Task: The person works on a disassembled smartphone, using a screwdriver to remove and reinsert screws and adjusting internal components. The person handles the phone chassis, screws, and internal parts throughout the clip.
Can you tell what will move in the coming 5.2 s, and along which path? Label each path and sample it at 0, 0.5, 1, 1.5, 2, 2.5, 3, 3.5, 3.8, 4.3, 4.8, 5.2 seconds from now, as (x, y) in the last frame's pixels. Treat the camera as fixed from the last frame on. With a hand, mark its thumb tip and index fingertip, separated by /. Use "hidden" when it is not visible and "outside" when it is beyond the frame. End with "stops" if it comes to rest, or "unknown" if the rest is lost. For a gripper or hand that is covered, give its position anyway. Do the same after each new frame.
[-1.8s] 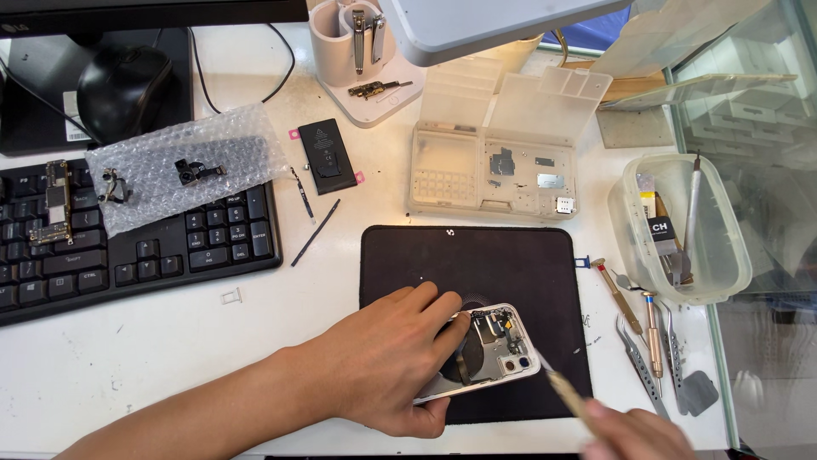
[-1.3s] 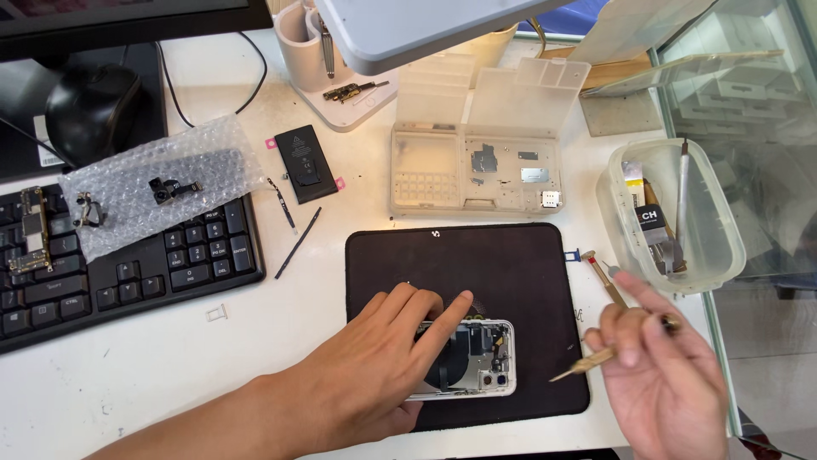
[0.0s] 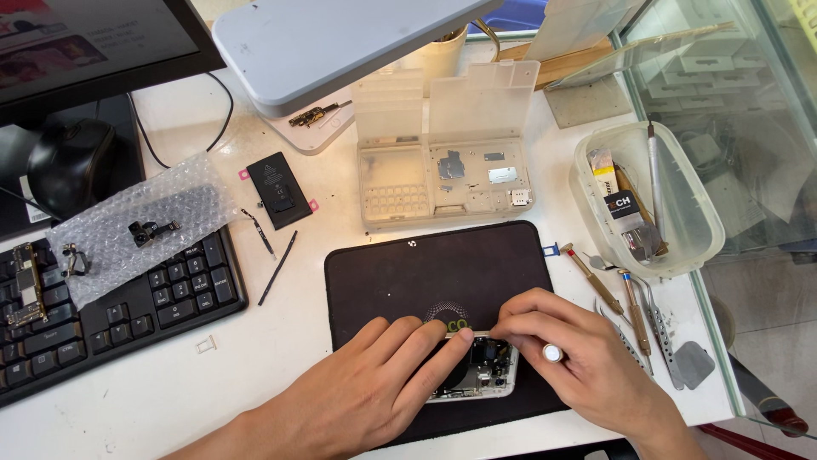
open white smartphone chassis: (447, 368) (446, 368) (448, 369) (445, 371) (443, 371) (438, 367) (440, 369) (438, 366) (443, 364) (447, 342) stops
brass precision screwdriver: (546, 350) (543, 352) (543, 347) (540, 341) (534, 336) (604, 321) (569, 255) (554, 267) (575, 259) (438, 169) (400, 170) (416, 166)
left hand: (416, 380)/(455, 328) (414, 385)/(460, 334) (416, 385)/(460, 332) (402, 386)/(459, 326) (402, 393)/(459, 326) (407, 417)/(445, 307) (412, 419)/(445, 315) (409, 424)/(438, 324) (417, 417)/(441, 320) (447, 408)/(426, 298) (454, 406)/(428, 336) (441, 439)/(409, 444)
right hand: (514, 343)/(498, 332) (517, 350)/(490, 332) (511, 346)/(487, 337) (508, 342)/(484, 336) (508, 337)/(485, 335) (600, 258)/(546, 261) (578, 195)/(520, 234) (517, 259)/(493, 286) (607, 215)/(541, 234) (417, 162)/(411, 162) (384, 183)/(400, 114) (401, 180)/(421, 107)

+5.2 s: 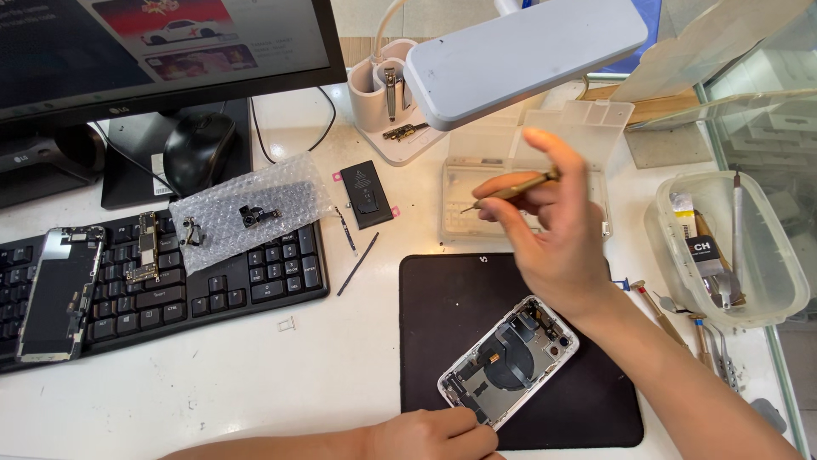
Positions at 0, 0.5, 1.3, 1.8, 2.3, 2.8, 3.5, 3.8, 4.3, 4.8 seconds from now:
open white smartphone chassis: (508, 365) (509, 367) (504, 368) (504, 368) (504, 368) (513, 359) (524, 361) stops
brass precision screwdriver: (513, 190) (511, 285) (543, 296) (544, 300) (542, 302) (617, 331) (556, 378) (547, 379) (540, 376) (539, 377)
left hand: (498, 455)/(466, 455) (518, 439)/(460, 440) (482, 331)/(478, 320) (481, 331)/(476, 323) (481, 334)/(476, 325) (516, 431)/(465, 309) (495, 408)/(487, 326) stops
right hand: (495, 201)/(529, 139) (497, 298)/(511, 259) (527, 308)/(552, 254) (527, 313)/(552, 258) (524, 317)/(549, 261) (608, 339)/(653, 318) (552, 396)/(559, 384) (544, 395)/(544, 381) (538, 393)/(539, 378) (540, 396)/(537, 379)

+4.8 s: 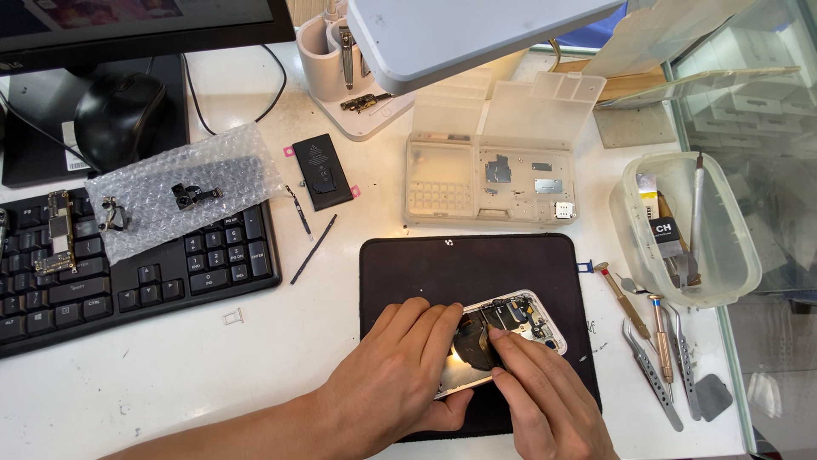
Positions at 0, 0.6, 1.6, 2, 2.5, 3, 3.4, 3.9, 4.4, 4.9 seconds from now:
brass precision screwdriver: (504, 362) (502, 355) (499, 359) (508, 366) (506, 364) (506, 364) (509, 362) (507, 363) (518, 375) (617, 341)
left hand: (458, 395)/(453, 314) (457, 397)/(453, 315) (469, 407)/(472, 344) (467, 409)/(469, 346) (468, 408)/(469, 348) (467, 408)/(468, 348) (467, 406)/(470, 346) (467, 406)/(471, 346) (460, 410)/(468, 350) (432, 398)/(480, 327)
right hand: (505, 380)/(502, 364) (500, 380)/(502, 351) (506, 397)/(495, 354) (505, 388)/(498, 351) (506, 387)/(501, 353) (505, 387)/(498, 354) (511, 385)/(505, 350) (509, 384)/(502, 351) (517, 395)/(515, 365) (565, 358)/(578, 305)

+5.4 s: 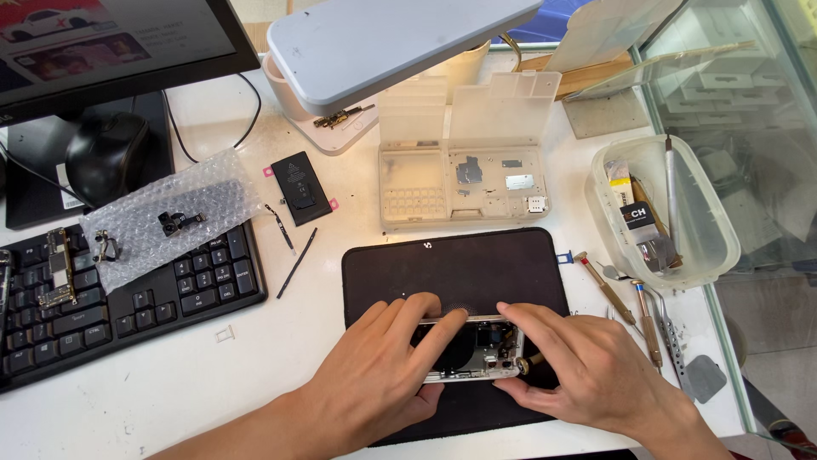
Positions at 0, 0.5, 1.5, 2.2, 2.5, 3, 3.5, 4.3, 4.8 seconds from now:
open white smartphone chassis: (454, 350) (451, 353) (447, 352) (447, 351) (450, 352) (450, 352) (449, 354) (453, 361) (456, 367)
brass precision screwdriver: (532, 362) (528, 364) (539, 349) (537, 347) (548, 347) (525, 363) (524, 361) (541, 354) (523, 275)
left hand: (420, 385)/(460, 313) (426, 392)/(460, 318) (430, 395)/(457, 315) (431, 397)/(457, 315) (428, 394)/(462, 309) (425, 397)/(468, 312) (428, 395)/(467, 309) (433, 401)/(460, 313) (453, 403)/(455, 329)
right hand: (507, 387)/(513, 306) (502, 386)/(510, 302) (501, 390)/(482, 321) (502, 389)/(472, 331) (502, 395)/(487, 320) (497, 387)/(501, 303) (499, 389)/(499, 304) (509, 375)/(515, 304) (574, 226)/(510, 248)

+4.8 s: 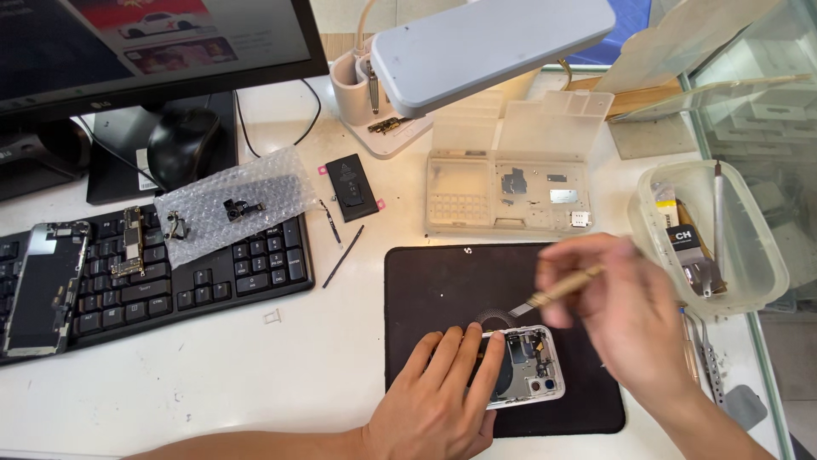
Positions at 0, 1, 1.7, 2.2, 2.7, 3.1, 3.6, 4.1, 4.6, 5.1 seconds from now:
brass precision screwdriver: (566, 285) (506, 275) (525, 286) (522, 289) (520, 294) (649, 393) (592, 419) (543, 394) (530, 391) (529, 389)
left hand: (486, 406)/(494, 333) (439, 320)/(431, 297) (470, 330)/(468, 322) (469, 329)/(464, 324) (482, 343)/(467, 316) (489, 433)/(484, 319) (484, 421)/(501, 342) (493, 417)/(497, 341) stops
right hand: (622, 240)/(553, 258) (495, 284)/(512, 228) (509, 295)/(535, 235) (505, 298)/(529, 240) (504, 303)/(529, 243) (629, 375)/(666, 367) (578, 409)/(599, 402) (541, 401)/(553, 398) (536, 397)/(538, 393) (536, 400)/(537, 390)

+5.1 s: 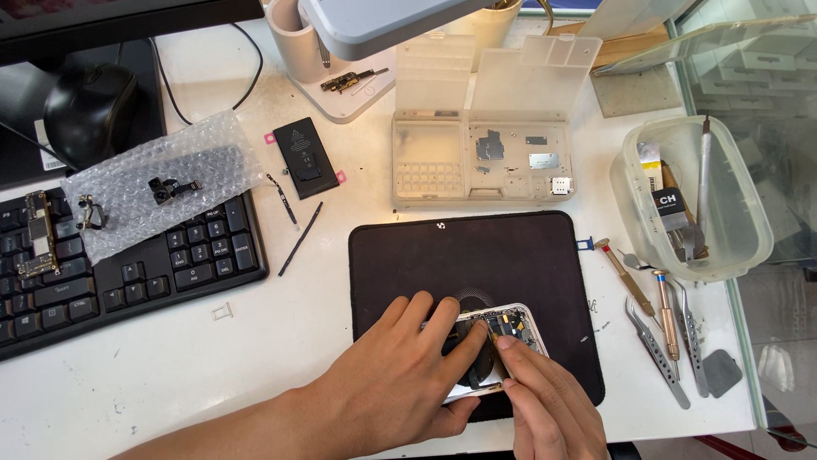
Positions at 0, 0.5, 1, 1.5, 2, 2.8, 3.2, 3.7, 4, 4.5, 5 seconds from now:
right hand: (514, 383)/(515, 375) (514, 380)/(518, 374) (513, 381)/(517, 372) (516, 379)/(522, 370) (515, 379)/(522, 368) (514, 380)/(520, 370) (506, 382)/(510, 366) (509, 383)/(512, 363) (507, 384)/(511, 365) (513, 384)/(505, 361) (497, 400)/(491, 369)

